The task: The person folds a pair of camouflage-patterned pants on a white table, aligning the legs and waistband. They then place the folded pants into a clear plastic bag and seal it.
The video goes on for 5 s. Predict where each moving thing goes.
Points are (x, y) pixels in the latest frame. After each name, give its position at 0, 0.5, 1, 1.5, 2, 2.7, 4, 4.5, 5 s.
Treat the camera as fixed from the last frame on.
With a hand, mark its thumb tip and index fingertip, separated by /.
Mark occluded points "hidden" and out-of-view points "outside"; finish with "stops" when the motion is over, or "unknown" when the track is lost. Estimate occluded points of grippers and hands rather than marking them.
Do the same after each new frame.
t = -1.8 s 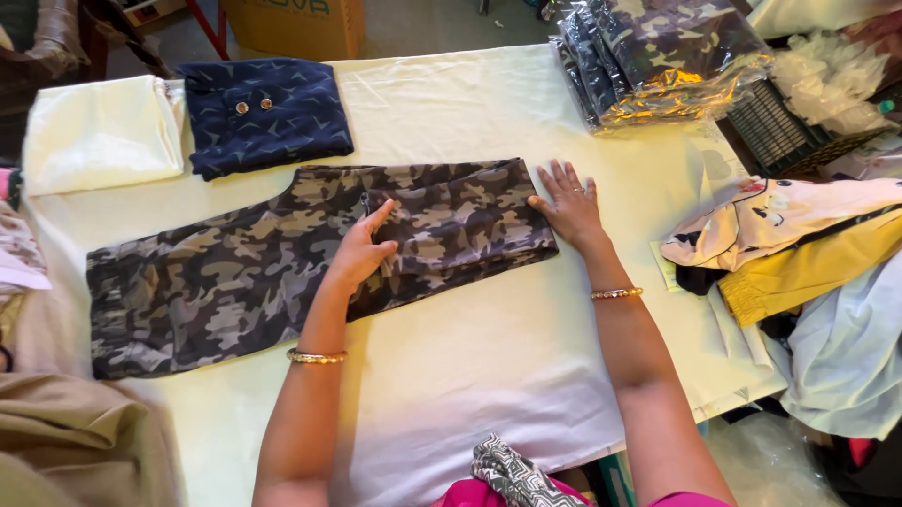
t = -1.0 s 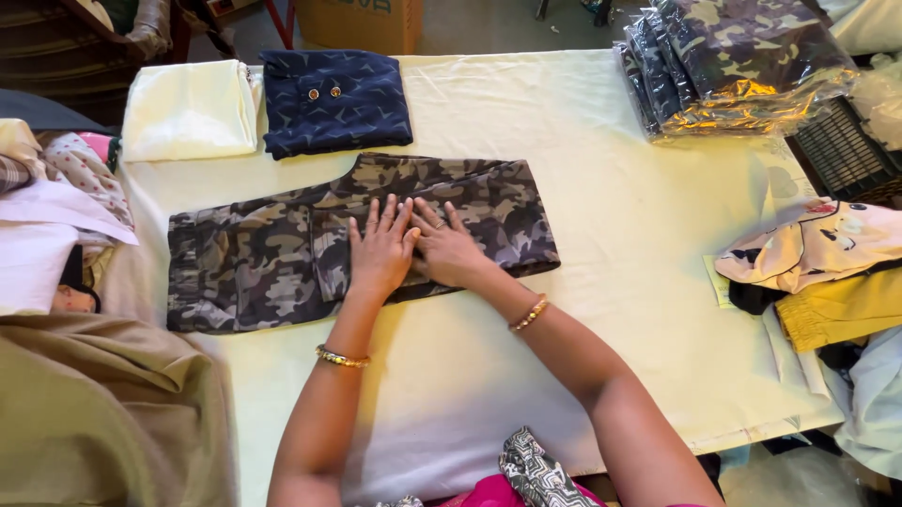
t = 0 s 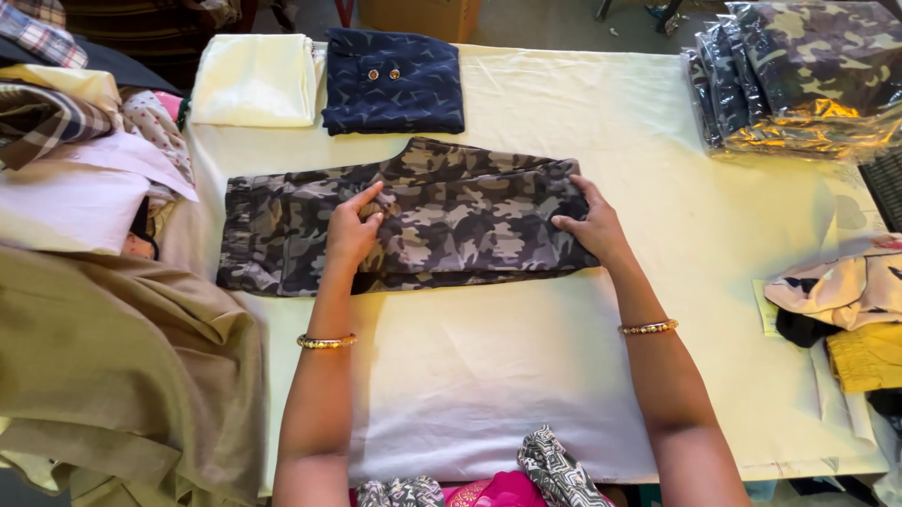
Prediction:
camouflage pants: (411, 223) (488, 226) (479, 224) (479, 224) (447, 228) (431, 218) (466, 178) (503, 213) (492, 229)
left hand: (384, 214)/(380, 177) (473, 221)/(469, 180) (463, 217)/(465, 183) (457, 225)/(449, 188) (418, 190)/(433, 186) (380, 188)/(381, 196) (467, 135)/(462, 120) (475, 256)/(495, 250) (477, 251)/(468, 233)
right hand: (554, 220)/(573, 176) (647, 233)/(672, 191) (483, 257)/(486, 211) (611, 216)/(656, 176) (514, 219)/(508, 157) (490, 210)/(491, 170) (582, 163)/(601, 146) (624, 161)/(634, 149) (481, 240)/(479, 199)

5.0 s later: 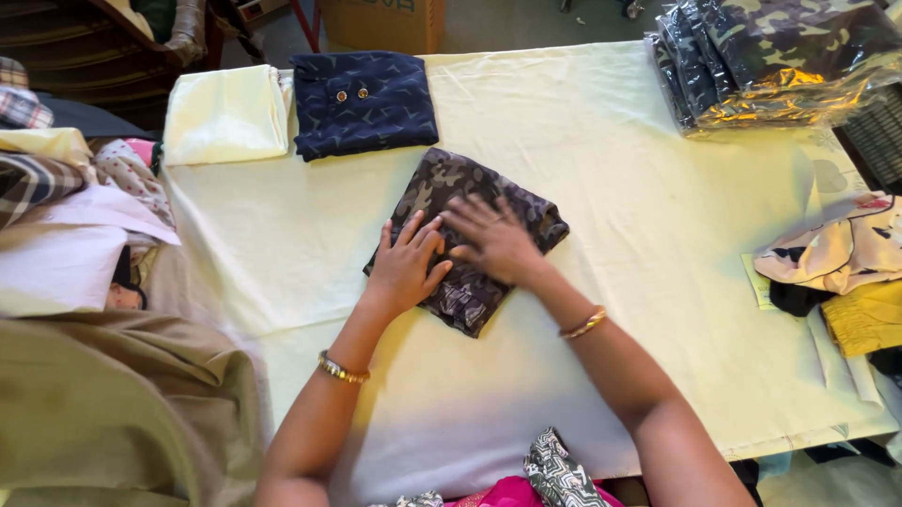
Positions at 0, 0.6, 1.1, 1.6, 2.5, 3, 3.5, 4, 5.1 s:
camouflage pants: (465, 239) (465, 239) (465, 239) (465, 239) (458, 239) (454, 237) (461, 230) (558, 206) (461, 245)
left hand: (448, 265)/(437, 247) (438, 270)/(435, 230) (468, 286)/(469, 258) (466, 289)/(473, 257) (391, 256)/(372, 224) (460, 347)/(467, 279) (466, 310)/(475, 270) (490, 273)/(484, 227) (488, 241)/(487, 201)
right hand: (452, 253)/(445, 212) (475, 239)/(472, 200) (425, 229)/(410, 201) (507, 201)/(512, 172) (533, 211)/(545, 180) (522, 197)/(529, 177) (555, 188)/(549, 175) (556, 75)/(563, 54) (514, 217)/(518, 178)

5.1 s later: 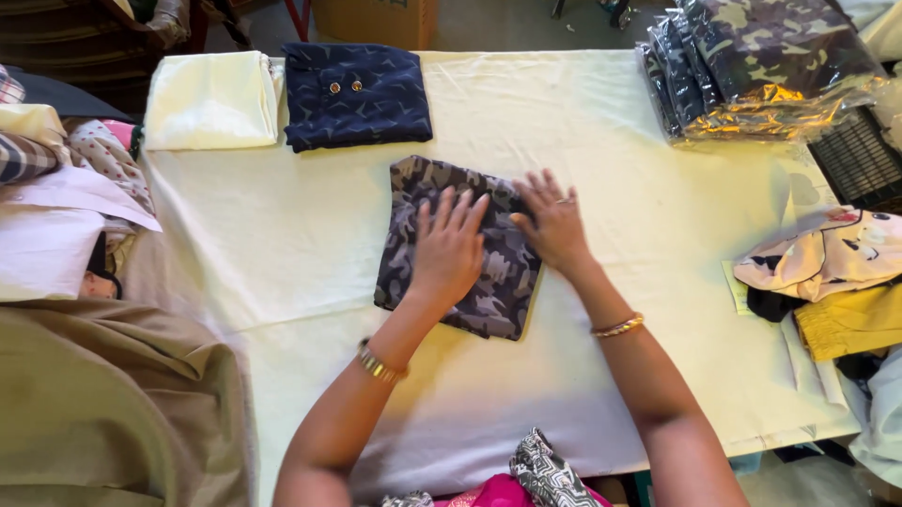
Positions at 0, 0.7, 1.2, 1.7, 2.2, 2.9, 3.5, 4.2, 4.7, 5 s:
camouflage pants: (461, 246) (461, 246) (461, 246) (461, 246) (466, 237) (529, 202) (466, 249) (466, 253) (469, 256) (458, 259)
left hand: (484, 241)/(483, 201) (466, 217)/(456, 180) (393, 313)/(417, 270) (364, 300)/(408, 271) (446, 329)/(464, 281) (527, 193)/(549, 152) (396, 243)/(396, 226) (409, 262)/(388, 201) (408, 262)/(411, 220) (400, 260)/(403, 212)
right hand: (509, 218)/(515, 179) (492, 243)/(498, 202) (488, 349)/(467, 296) (481, 344)/(464, 299) (490, 322)/(468, 293) (579, 229)/(628, 200) (528, 259)/(539, 217) (523, 276)/(522, 225) (524, 285)/(518, 230) (516, 289)/(511, 225)

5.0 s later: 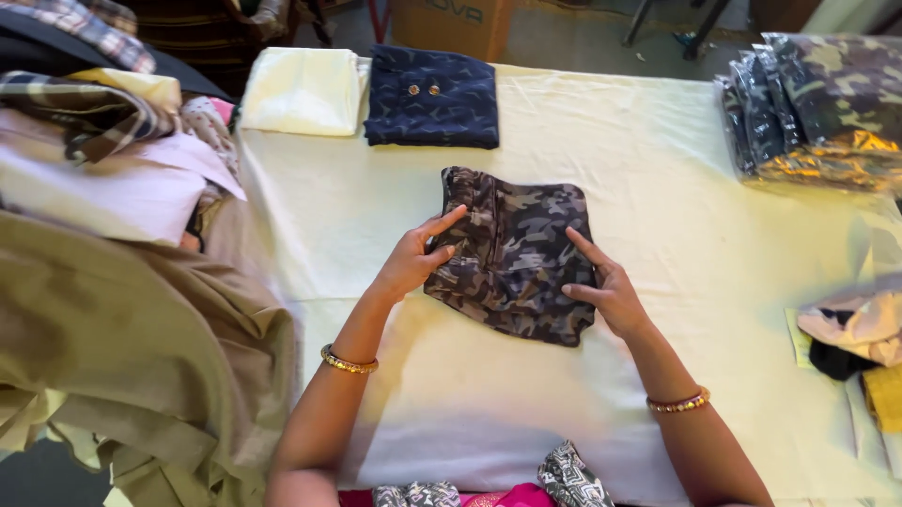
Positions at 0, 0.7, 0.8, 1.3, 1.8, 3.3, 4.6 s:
camouflage pants: (510, 256) (542, 167) (551, 152) (556, 155) (494, 198) (519, 237) (519, 237)
left hand: (453, 251)/(462, 205) (487, 162)/(499, 115) (498, 149)/(510, 103) (504, 147)/(511, 106) (481, 309)/(453, 247) (563, 262)/(574, 225) (526, 211)/(530, 198)
right hand: (563, 294)/(566, 230) (588, 211)/(598, 143) (597, 195)/(609, 128) (608, 172)/(610, 122) (568, 167)/(528, 118) (786, 485)/(825, 468) (632, 85)/(623, 88)

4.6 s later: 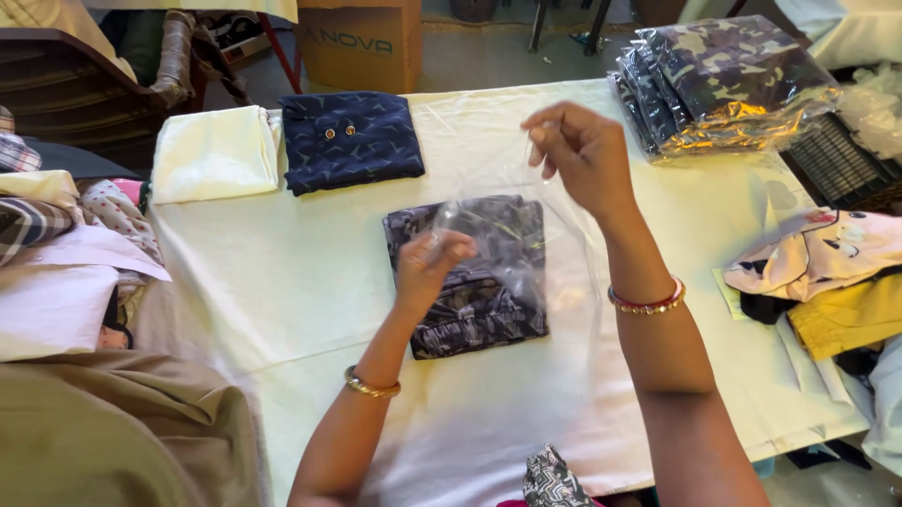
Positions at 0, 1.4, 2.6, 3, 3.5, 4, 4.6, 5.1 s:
camouflage pants: (468, 276) (471, 278) (539, 286) (542, 270) (565, 250) (584, 241) (622, 225) (604, 228)
clear plastic bag: (510, 246) (390, 267) (387, 273) (387, 273) (403, 265) (409, 276) (439, 271) (438, 255)
left hand: (467, 252)/(469, 236) (451, 275)/(435, 236) (472, 321)/(488, 302) (462, 321)/(480, 267) (490, 293)/(474, 233) (460, 376)/(472, 315) (530, 328)/(508, 276) (507, 307)/(502, 312)
right hand: (535, 128)/(528, 131) (510, 290)/(518, 229) (499, 349)/(517, 284) (555, 316)/(541, 270) (585, 292)/(587, 248) (603, 282)/(608, 242) (629, 273)/(644, 235) (617, 276)/(629, 236)

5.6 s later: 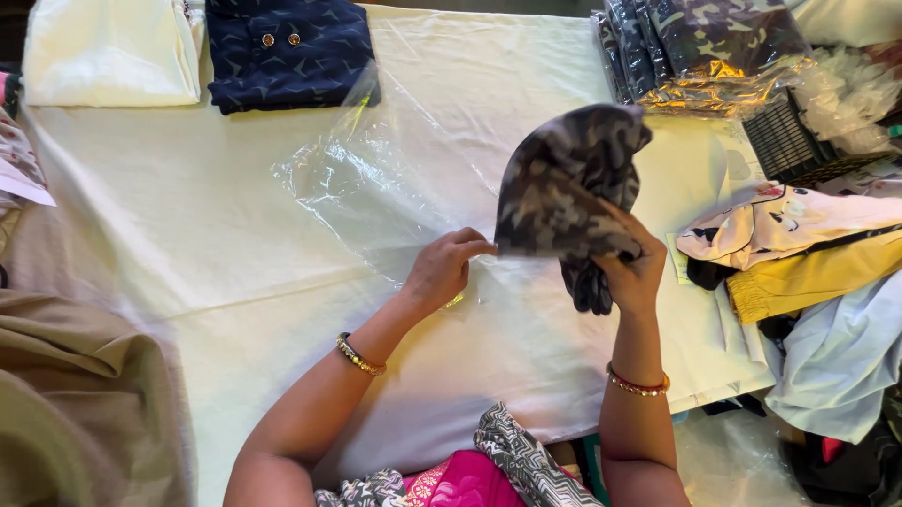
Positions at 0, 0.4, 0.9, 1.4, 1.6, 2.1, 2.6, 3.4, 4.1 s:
camouflage pants: (574, 194) (526, 275) (532, 274) (491, 265) (486, 265) (496, 253) (477, 284) (489, 256) (478, 238)
clear plastic bag: (381, 194) (336, 211) (329, 238) (296, 255) (301, 251) (336, 203) (376, 201) (478, 141) (435, 179)
left hand: (462, 258)/(492, 254) (431, 235)/(461, 217) (436, 232)/(455, 214) (414, 227)/(425, 217) (406, 231)/(425, 205) (422, 249)/(469, 198) (459, 259)/(517, 204) (551, 258)/(619, 225) (512, 261)/(550, 216)
right hand: (598, 252)/(609, 203) (560, 302)/(542, 260) (582, 312)/(556, 264) (528, 298)/(502, 256) (527, 297)/(500, 257) (521, 270)/(498, 230) (500, 301)/(479, 268) (519, 237)/(510, 222) (492, 279)/(505, 211)

